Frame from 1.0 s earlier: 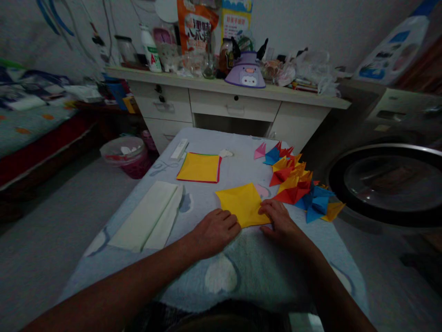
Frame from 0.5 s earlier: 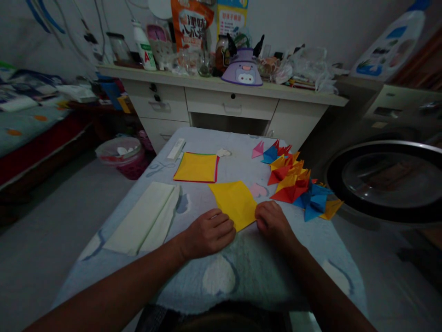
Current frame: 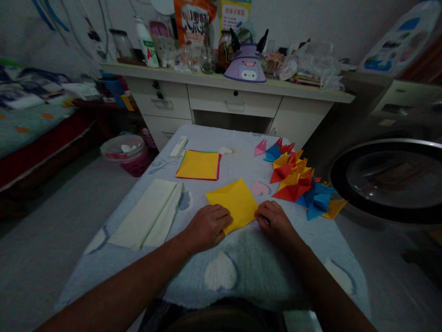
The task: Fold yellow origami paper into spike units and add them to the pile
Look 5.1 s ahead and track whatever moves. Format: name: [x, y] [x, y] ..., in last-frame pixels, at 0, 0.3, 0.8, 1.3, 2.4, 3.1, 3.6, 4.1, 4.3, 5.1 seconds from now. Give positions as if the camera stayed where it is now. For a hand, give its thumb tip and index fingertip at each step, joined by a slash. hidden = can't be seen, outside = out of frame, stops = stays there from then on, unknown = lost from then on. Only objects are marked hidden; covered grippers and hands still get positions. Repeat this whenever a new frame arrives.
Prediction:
yellow origami paper sheet: [234, 205] [234, 205] [233, 205] [235, 202] [235, 202] [236, 202] [238, 203] [236, 192] stops
left hand: [223, 227]/[232, 224] [223, 227]/[231, 223] [225, 225]/[232, 223] [230, 218]/[225, 221] [227, 217]/[220, 220] [221, 215]/[219, 189] [219, 212]/[216, 179] [216, 195]/[218, 169] [239, 216]/[245, 210] [242, 228]/[242, 208]
right hand: [259, 216]/[255, 218] [258, 216]/[255, 218] [259, 216]/[256, 219] [259, 216]/[257, 218] [261, 213]/[260, 215] [260, 214]/[258, 206] [261, 216]/[262, 215] [258, 204]/[256, 196] [257, 204]/[255, 195] [257, 204]/[256, 192]

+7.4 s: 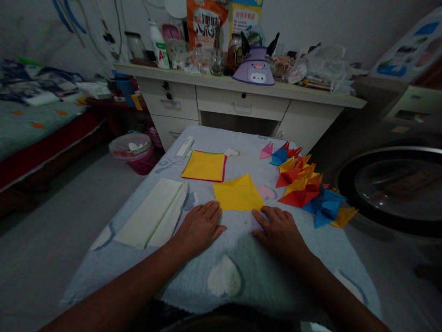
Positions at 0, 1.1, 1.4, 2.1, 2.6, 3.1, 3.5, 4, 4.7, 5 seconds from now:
left hand: [223, 226]/[222, 212] [222, 225]/[222, 212] [221, 223]/[222, 211] [252, 241]/[255, 215] [254, 239]/[255, 212] stops
right hand: [255, 230]/[254, 212] [273, 218]/[269, 211] [265, 211]/[264, 209] [265, 206]/[264, 209] [264, 204]/[265, 209] [263, 206]/[265, 209] [259, 208]/[264, 207] [266, 207]/[266, 205] [265, 206]/[266, 203] [259, 208]/[266, 201]

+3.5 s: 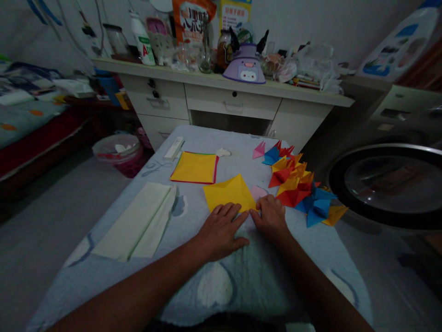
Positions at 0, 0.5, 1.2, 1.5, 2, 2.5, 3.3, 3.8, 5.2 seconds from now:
left hand: [248, 242]/[249, 213] [248, 242]/[248, 213] [247, 242]/[249, 214] [247, 242]/[249, 213] [243, 240]/[244, 213] [210, 199]/[214, 191] [207, 202]/[217, 194] [209, 218]/[226, 195] [227, 222]/[224, 223]
right hand: [251, 209]/[257, 208] [259, 208]/[259, 206] [258, 207]/[259, 204] [252, 209]/[259, 201] [259, 209]/[261, 190] [269, 205]/[268, 189] [231, 211]/[223, 202] [260, 218]/[252, 216] [256, 219]/[254, 220]

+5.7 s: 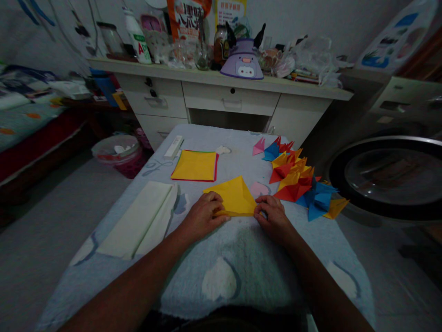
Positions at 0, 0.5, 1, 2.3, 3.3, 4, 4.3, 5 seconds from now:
left hand: [228, 217]/[225, 213] [226, 217]/[224, 215] [228, 216]/[223, 218] [229, 216]/[232, 216] [233, 225]/[245, 217] stops
right hand: [257, 214]/[255, 215] [254, 218]/[253, 213] [255, 214]/[252, 214] [254, 211]/[256, 215] [252, 212]/[257, 209] [256, 213]/[259, 209] [259, 211]/[260, 209] [274, 204]/[268, 199]

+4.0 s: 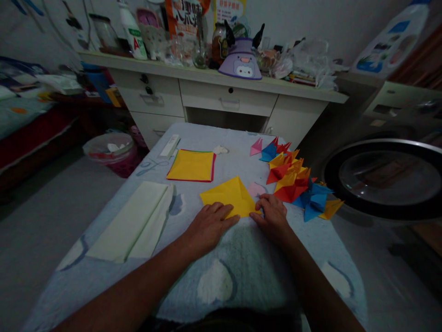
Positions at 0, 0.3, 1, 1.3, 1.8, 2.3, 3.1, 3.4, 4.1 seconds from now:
left hand: [228, 225]/[240, 218] [227, 225]/[240, 218] [226, 225]/[239, 218] [228, 226]/[239, 218] [213, 232]/[221, 225] [207, 232]/[213, 226] [204, 231]/[210, 229] [200, 218]/[210, 211] [202, 204]/[213, 201]
right hand: [253, 213]/[256, 210] [256, 212]/[257, 209] [271, 204]/[265, 200] [245, 215]/[239, 217] [236, 215]/[238, 214] [245, 212]/[249, 208] [269, 206]/[265, 205] [244, 209]/[239, 202] [240, 216]/[232, 217]

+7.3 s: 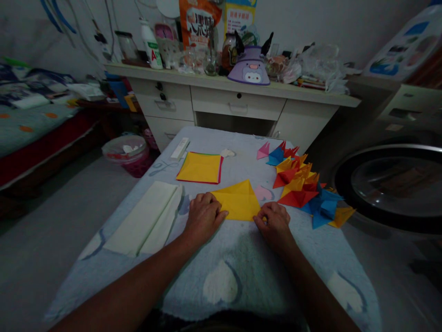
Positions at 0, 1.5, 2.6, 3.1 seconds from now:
left hand: [226, 213]/[218, 215] [229, 225]/[241, 219] stops

